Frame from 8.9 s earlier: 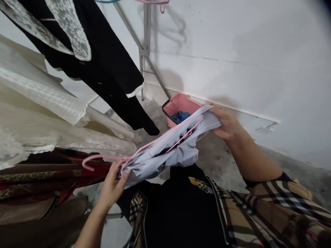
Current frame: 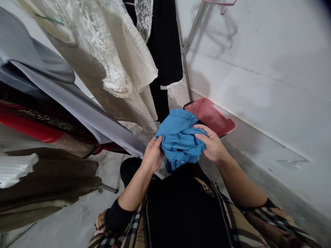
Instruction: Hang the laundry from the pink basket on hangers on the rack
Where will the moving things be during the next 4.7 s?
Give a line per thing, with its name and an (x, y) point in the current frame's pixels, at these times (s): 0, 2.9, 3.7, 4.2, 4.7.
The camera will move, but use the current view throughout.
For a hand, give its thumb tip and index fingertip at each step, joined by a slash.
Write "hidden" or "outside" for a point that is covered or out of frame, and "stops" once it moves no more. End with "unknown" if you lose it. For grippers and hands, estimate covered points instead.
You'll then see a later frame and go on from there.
blue garment: (180, 139) (152, 146) (158, 141) (174, 140) (172, 142)
blue hanger: hidden outside (201, 150) (211, 133) (189, 113)
left hand: (163, 134)/(165, 134) (141, 123)/(143, 126) (160, 130)/(159, 131) (170, 153)/(173, 147) (148, 130)/(152, 123)
right hand: (195, 133)/(195, 127) (211, 39)/(208, 48) (202, 149)/(199, 154) (198, 131)/(200, 142) (205, 127)/(204, 127)

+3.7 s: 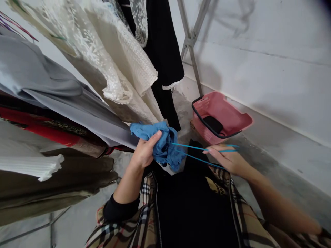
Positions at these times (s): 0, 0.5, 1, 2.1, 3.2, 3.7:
blue garment: (161, 143) (178, 141) (173, 144) (172, 144) (167, 147) (177, 141)
blue hanger: (207, 152) (218, 134) (191, 114) (169, 127) (163, 127) (192, 112)
left hand: (162, 132)/(162, 133) (173, 155)/(177, 149) (150, 133)/(154, 126) (137, 146)/(140, 140) (136, 149)/(139, 145) (119, 140)/(120, 138)
right hand: (208, 151)/(205, 156) (203, 132)/(206, 143) (210, 127)/(209, 127) unknown

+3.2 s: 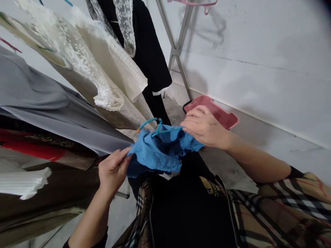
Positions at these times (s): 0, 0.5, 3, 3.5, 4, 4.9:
blue garment: (161, 149) (170, 143) (151, 125) stops
blue hanger: (156, 131) (181, 115) outside stops
red and black patterned top: (41, 146) (41, 146) (41, 146) (41, 146) (41, 146) (11, 168)
left hand: (131, 154)/(134, 150) (113, 147)/(113, 146) (145, 175)/(144, 167) (152, 174)/(151, 168) (91, 177)/(68, 181) (14, 214)/(13, 209)
right hand: (184, 128)/(182, 128) (204, 117)/(198, 117) unknown

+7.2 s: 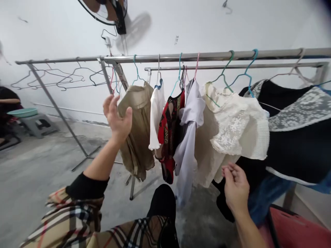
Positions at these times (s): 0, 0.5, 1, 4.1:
olive shirt: (137, 131) (138, 131) (143, 127) outside
white ribbed top with blue collar: (156, 116) (156, 116) (156, 116) (180, 121)
left hand: (131, 110)/(122, 99) (132, 93)/(129, 90) (138, 101)/(137, 105) (165, 102)/(155, 105)
right hand: (226, 168)/(227, 164) (208, 188)/(205, 183) (203, 191)/(199, 187) (247, 238)/(246, 230)

